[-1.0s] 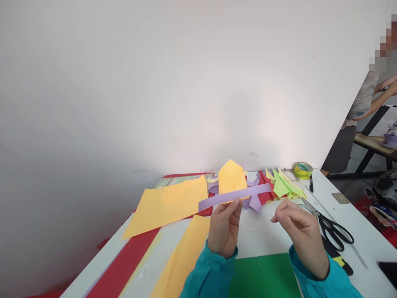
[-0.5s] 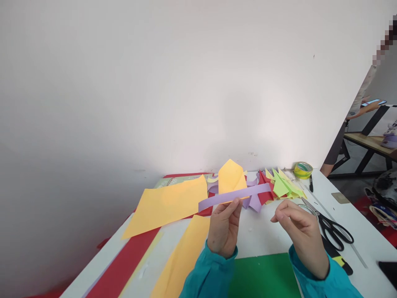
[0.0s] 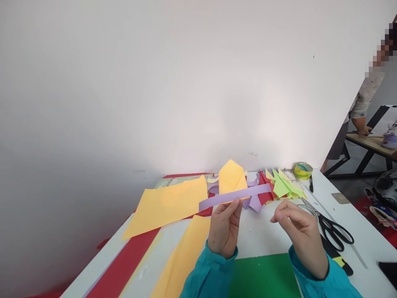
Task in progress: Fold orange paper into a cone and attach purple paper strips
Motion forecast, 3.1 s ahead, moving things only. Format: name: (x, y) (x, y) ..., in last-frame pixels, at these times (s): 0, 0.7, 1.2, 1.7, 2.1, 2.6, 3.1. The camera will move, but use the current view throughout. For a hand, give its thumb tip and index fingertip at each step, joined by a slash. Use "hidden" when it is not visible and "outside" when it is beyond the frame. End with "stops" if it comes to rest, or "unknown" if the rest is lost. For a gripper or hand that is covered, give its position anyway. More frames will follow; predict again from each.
pointed orange paper with purple strip: (233, 183) (245, 193) (253, 191) (258, 189) (255, 191) (291, 217) (313, 241)
left hand: (236, 200)/(235, 198) (237, 200)/(237, 200) (249, 202)/(246, 206) (256, 209)/(255, 207) (258, 216)/(257, 207) (265, 230)/(262, 234) (274, 241)/(286, 244)
right hand: (276, 214)/(273, 225) (279, 213)/(275, 224) (286, 195)/(267, 205) (277, 205)/(255, 213) (273, 207)/(251, 217) unknown

